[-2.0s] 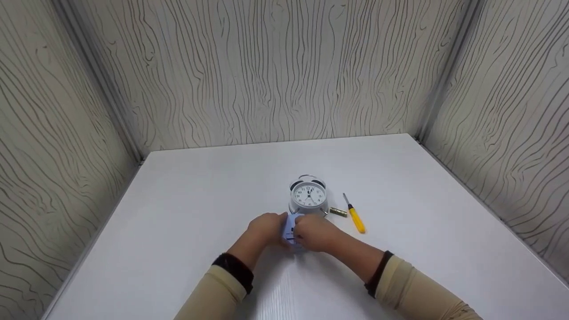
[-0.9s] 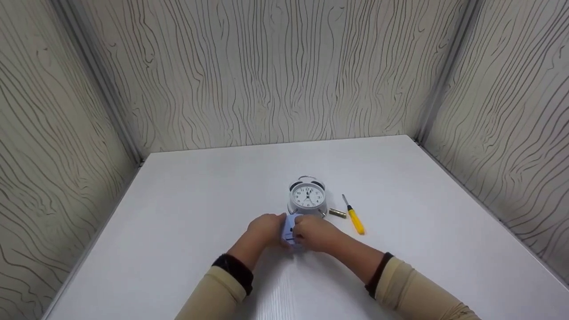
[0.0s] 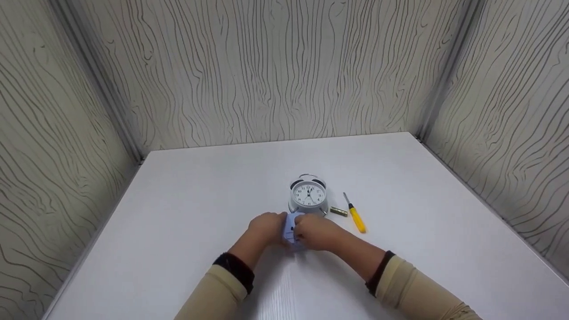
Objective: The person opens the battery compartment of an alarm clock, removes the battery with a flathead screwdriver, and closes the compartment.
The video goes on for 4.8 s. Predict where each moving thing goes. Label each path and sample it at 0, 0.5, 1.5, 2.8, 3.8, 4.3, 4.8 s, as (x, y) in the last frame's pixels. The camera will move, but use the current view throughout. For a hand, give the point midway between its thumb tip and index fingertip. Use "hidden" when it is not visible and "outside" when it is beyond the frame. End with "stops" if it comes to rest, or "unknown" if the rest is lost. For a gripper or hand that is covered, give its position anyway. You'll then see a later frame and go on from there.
right hand: (303, 247) (302, 243) (303, 244) (302, 241) (307, 233) (304, 245) (304, 245)

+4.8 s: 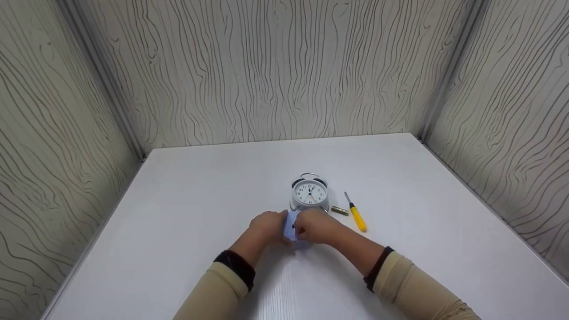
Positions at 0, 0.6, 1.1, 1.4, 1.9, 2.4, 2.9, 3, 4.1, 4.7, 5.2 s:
blue square alarm clock: (293, 228) (292, 228) (292, 228) (292, 227) (293, 227) (289, 229) (283, 228) (283, 228) (282, 221) (285, 216) (297, 190)
left hand: (296, 234) (296, 235) (296, 234) (295, 237) (295, 240) (290, 241) (283, 235) (285, 233) (288, 234) (291, 220) (289, 193)
right hand: (305, 244) (305, 244) (305, 242) (305, 246) (305, 248) (300, 248) (293, 247) (293, 248) (292, 242) (298, 229) (312, 199)

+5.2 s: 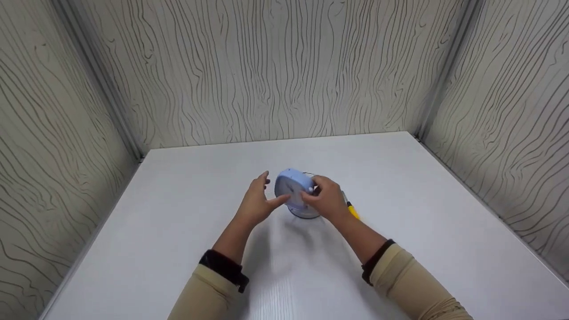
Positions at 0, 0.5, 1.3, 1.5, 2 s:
blue square alarm clock: (293, 189) (292, 178) (286, 180) (280, 181) (267, 191)
left hand: (286, 192) (291, 189) (276, 188) (270, 188) (256, 198)
right hand: (309, 198) (310, 185) (301, 191) (296, 189) (285, 193)

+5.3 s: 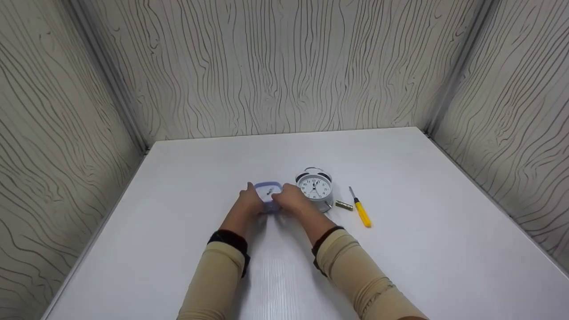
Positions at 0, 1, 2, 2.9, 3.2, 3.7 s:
left hand: (264, 202) (288, 186) (300, 187) stops
right hand: (284, 201) (302, 185) (313, 197) (312, 194) (312, 189) (306, 189)

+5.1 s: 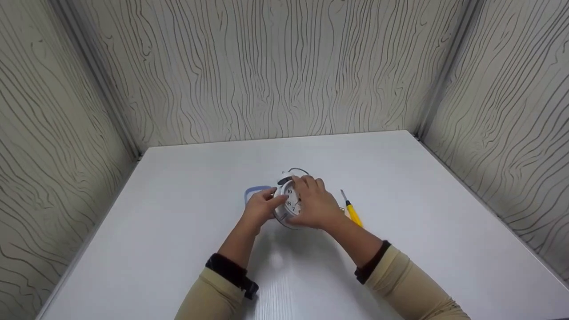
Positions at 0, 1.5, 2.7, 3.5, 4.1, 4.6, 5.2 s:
white twin-bell alarm clock: (292, 201) (293, 195) (297, 189) (305, 194) (309, 217) (307, 224) (304, 227)
black battery cover: hidden hidden hidden (307, 212) (313, 232) (310, 239) (308, 241)
left hand: (289, 199) (295, 187) (300, 188) (309, 206) (314, 227) (308, 233) (305, 237)
right hand: (297, 205) (304, 193) (308, 197) (322, 200) (326, 217) unknown

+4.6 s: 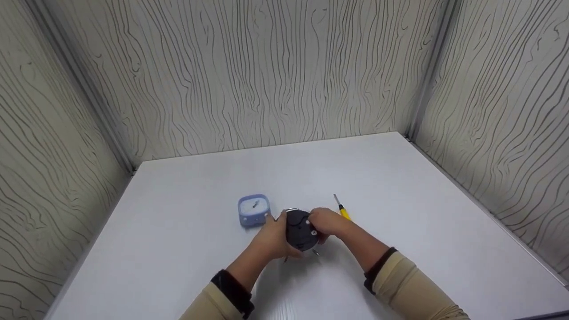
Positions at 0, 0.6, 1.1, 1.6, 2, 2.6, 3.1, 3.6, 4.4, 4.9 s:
black battery cover: (303, 244) (301, 247) (301, 246) (296, 243) (296, 243) (294, 243) (294, 242) (295, 242) (315, 202) (328, 217)

